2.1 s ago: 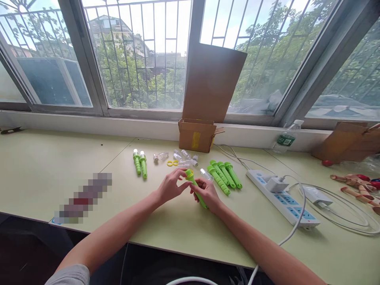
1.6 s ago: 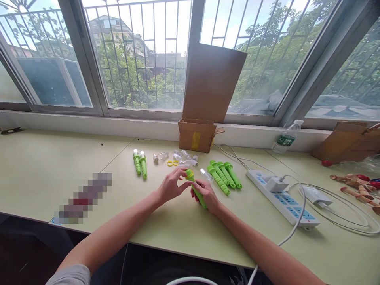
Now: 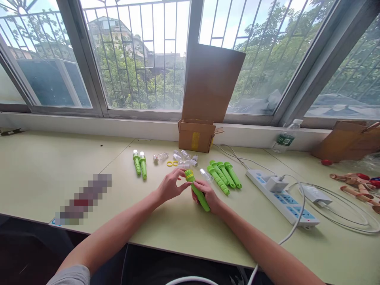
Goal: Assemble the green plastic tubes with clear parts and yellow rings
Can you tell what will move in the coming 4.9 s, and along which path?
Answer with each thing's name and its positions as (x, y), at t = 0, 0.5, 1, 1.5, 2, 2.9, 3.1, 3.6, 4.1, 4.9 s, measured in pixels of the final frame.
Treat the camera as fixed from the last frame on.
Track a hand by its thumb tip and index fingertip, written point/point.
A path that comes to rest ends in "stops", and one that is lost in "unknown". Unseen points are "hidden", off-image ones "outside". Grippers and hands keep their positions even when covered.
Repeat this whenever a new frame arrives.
left hand: (190, 185)/(187, 179) (186, 176)/(184, 176) (179, 169)/(179, 171) (182, 172)/(181, 173) (182, 174)/(180, 176) (185, 179)/(185, 168) (185, 180)/(185, 166) (182, 178)/(186, 170) (182, 179)/(185, 175) (179, 174)/(185, 171)
right hand: (193, 183)/(194, 190) (195, 181)/(190, 185) stops

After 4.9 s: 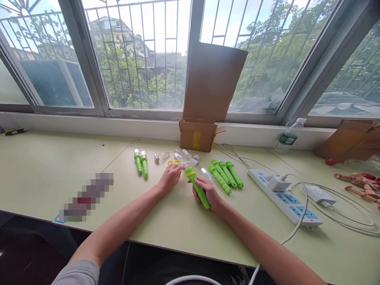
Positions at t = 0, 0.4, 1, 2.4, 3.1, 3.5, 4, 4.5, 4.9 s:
green plastic tube handle: (198, 188) (199, 186) (195, 176) (193, 180) (193, 181) (193, 181) (194, 181) (193, 183) (200, 176)
white insert with red dot: (183, 164) (183, 165) (179, 166) (181, 172) (182, 173) (181, 172) (181, 173) (183, 175) (191, 165)
left hand: (180, 173)/(186, 170) (180, 169)/(182, 166) (173, 161)/(174, 165) (179, 167)/(178, 171) (180, 167)/(179, 171) (180, 167)/(179, 171) (180, 168)/(179, 172) (183, 169)/(181, 172) (178, 168)/(181, 165)
right hand: (195, 180)/(189, 182) (197, 178)/(192, 180) (194, 181)/(192, 172) (193, 185)/(191, 176) (193, 185)/(192, 180) (193, 186)/(190, 180) (194, 186)/(190, 180) (192, 186)/(191, 182) (196, 179)/(198, 180)

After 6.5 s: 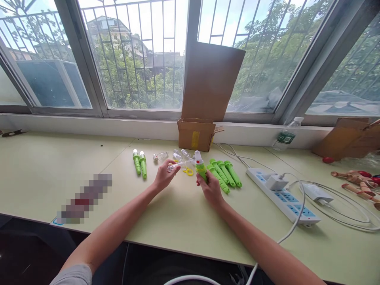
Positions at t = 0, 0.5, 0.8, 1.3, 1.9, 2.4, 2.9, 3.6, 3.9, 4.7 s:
green plastic tube handle: (202, 176) (197, 177) (195, 178) (193, 180) stops
white insert with red dot: (198, 158) (185, 166) (181, 169) (180, 173) (181, 177) (180, 177) (180, 176) stops
clear cap with white tip: (175, 166) (165, 161) (167, 164) (172, 169) stops
left hand: (180, 168)/(177, 166) (169, 158)/(169, 160) (172, 161)/(171, 164) (179, 168)/(177, 171) (181, 171)/(179, 174) (180, 170)/(178, 173) (179, 169)/(177, 173) stops
right hand: (198, 176)/(199, 179) (193, 180)/(192, 176) (192, 182)/(191, 177) (191, 185)/(189, 179) (191, 186)/(192, 183) (189, 188)/(188, 181) (190, 187)/(189, 181) (191, 187)/(191, 183) (190, 187)/(189, 179) (190, 186)/(188, 180)

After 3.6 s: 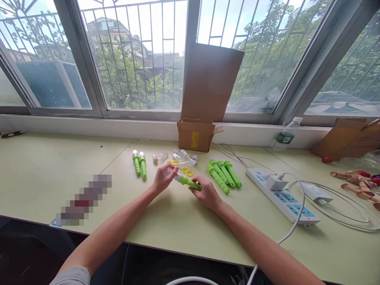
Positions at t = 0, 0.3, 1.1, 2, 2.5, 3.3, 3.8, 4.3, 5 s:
left hand: (178, 169)/(176, 173) (178, 168)/(176, 172) (177, 167)/(175, 171) (180, 169)/(177, 165) stops

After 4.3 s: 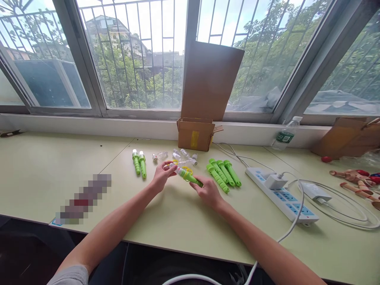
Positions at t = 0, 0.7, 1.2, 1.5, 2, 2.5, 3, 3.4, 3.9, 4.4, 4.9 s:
left hand: (177, 167)/(174, 163) (178, 167)/(175, 163) (176, 167)/(175, 166) (175, 167)/(176, 167) (176, 166)/(178, 169) stops
right hand: (192, 184)/(189, 182) (191, 184)/(192, 189) (194, 183)/(192, 177) (194, 183)/(192, 177) (193, 184)/(191, 177) (192, 185)/(188, 180) (191, 184)/(189, 177) (191, 183)/(189, 177) (191, 183)/(189, 177) (190, 184)/(187, 180) (189, 184)/(192, 190)

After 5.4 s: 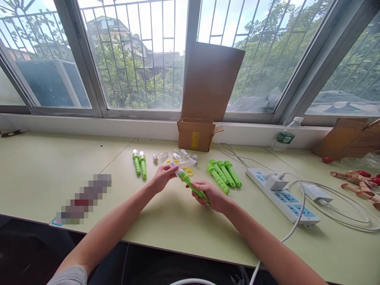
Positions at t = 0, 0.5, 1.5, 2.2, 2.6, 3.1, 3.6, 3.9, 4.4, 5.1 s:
green plastic tube handle: (194, 188) (191, 179) (191, 179) (191, 178) (190, 183) (189, 182) (190, 182) (189, 187) stops
right hand: (192, 184)/(187, 190) (191, 182)/(188, 183) (191, 182)/(189, 180) (191, 181)/(189, 178) (189, 183)/(188, 190) (191, 181)/(189, 188) (189, 183)/(193, 192) (188, 183)/(190, 193) stops

